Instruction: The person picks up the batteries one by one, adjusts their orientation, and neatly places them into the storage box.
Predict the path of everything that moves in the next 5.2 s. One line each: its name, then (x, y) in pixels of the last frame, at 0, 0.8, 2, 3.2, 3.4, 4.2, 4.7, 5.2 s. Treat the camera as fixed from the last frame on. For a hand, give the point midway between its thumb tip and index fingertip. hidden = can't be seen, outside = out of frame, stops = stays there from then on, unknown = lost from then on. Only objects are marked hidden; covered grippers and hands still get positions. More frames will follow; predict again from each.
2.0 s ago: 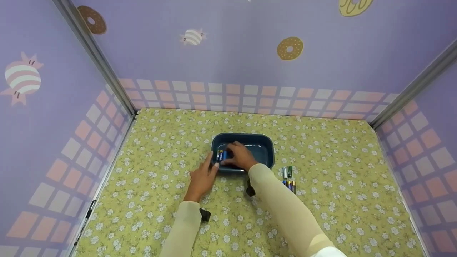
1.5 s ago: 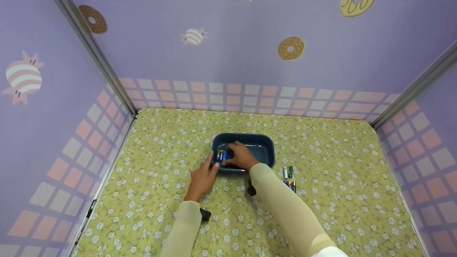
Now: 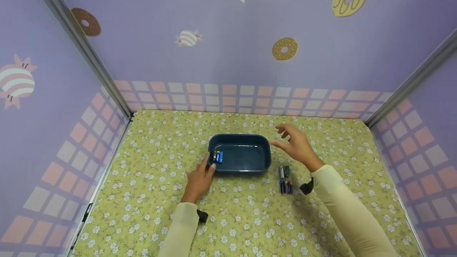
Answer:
black and copper battery: (291, 187) (291, 187) (291, 187) (292, 186) (292, 187) (287, 172) (271, 158) (255, 149)
right hand: (270, 132) (290, 160) (286, 185) (286, 186) (287, 186) (282, 171) (268, 157) (251, 149)

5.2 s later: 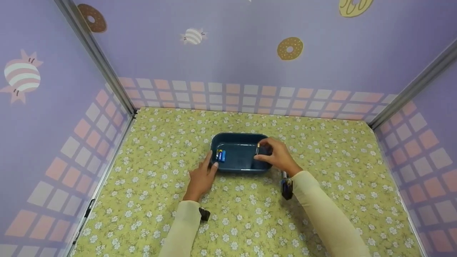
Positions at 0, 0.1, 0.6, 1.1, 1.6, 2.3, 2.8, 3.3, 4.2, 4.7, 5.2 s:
black and copper battery: (258, 148) (255, 148) (241, 144) (231, 146) (227, 151) (227, 155) stops
right hand: (254, 149) (251, 148) (238, 144) (228, 146) (224, 150) (224, 154) (224, 155) (224, 155) (237, 140) (268, 137) (284, 147)

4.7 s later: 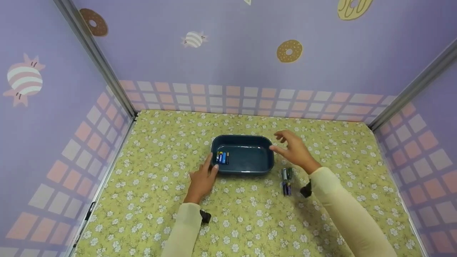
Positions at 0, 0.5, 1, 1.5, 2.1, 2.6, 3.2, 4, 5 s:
green battery: (289, 173) (289, 173) (289, 173) (289, 173) (290, 173) (290, 173) (290, 173) (286, 162) (255, 144)
right hand: (268, 139) (284, 149) (287, 163) (287, 169) (287, 170) (286, 171) (286, 172) (282, 161) (252, 144)

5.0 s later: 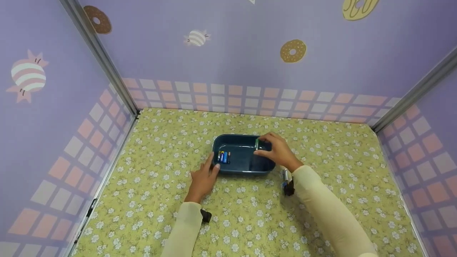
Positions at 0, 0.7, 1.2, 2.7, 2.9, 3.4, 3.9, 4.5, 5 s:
green battery: (257, 144) (236, 148) (233, 152) (232, 157) stops
right hand: (254, 144) (233, 147) (230, 151) (229, 156) (230, 156) (238, 144) (260, 133) (283, 146) (285, 172)

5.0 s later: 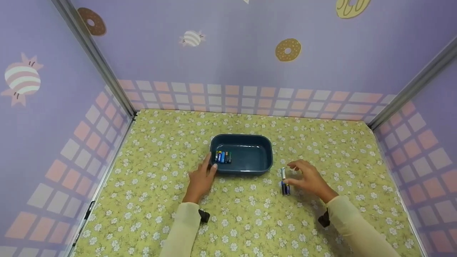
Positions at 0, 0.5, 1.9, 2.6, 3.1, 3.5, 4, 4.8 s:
dark blue battery with yellow tip: (288, 189) (288, 189) (289, 185) (276, 160) (263, 148) (248, 141) (234, 144) (233, 153)
right hand: (283, 170) (283, 184) (285, 184) (272, 159) (258, 148) (244, 141) (231, 143) (230, 153)

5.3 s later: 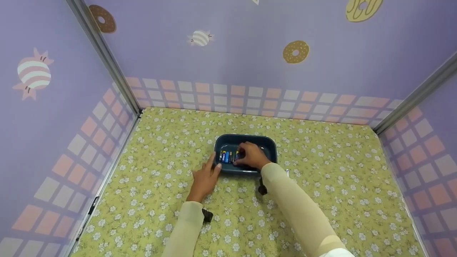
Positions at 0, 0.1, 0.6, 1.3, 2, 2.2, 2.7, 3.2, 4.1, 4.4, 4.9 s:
right hand: (233, 155) (233, 155) (233, 156) (236, 152) (254, 139) (265, 138) (282, 148) (285, 161) (284, 172) stops

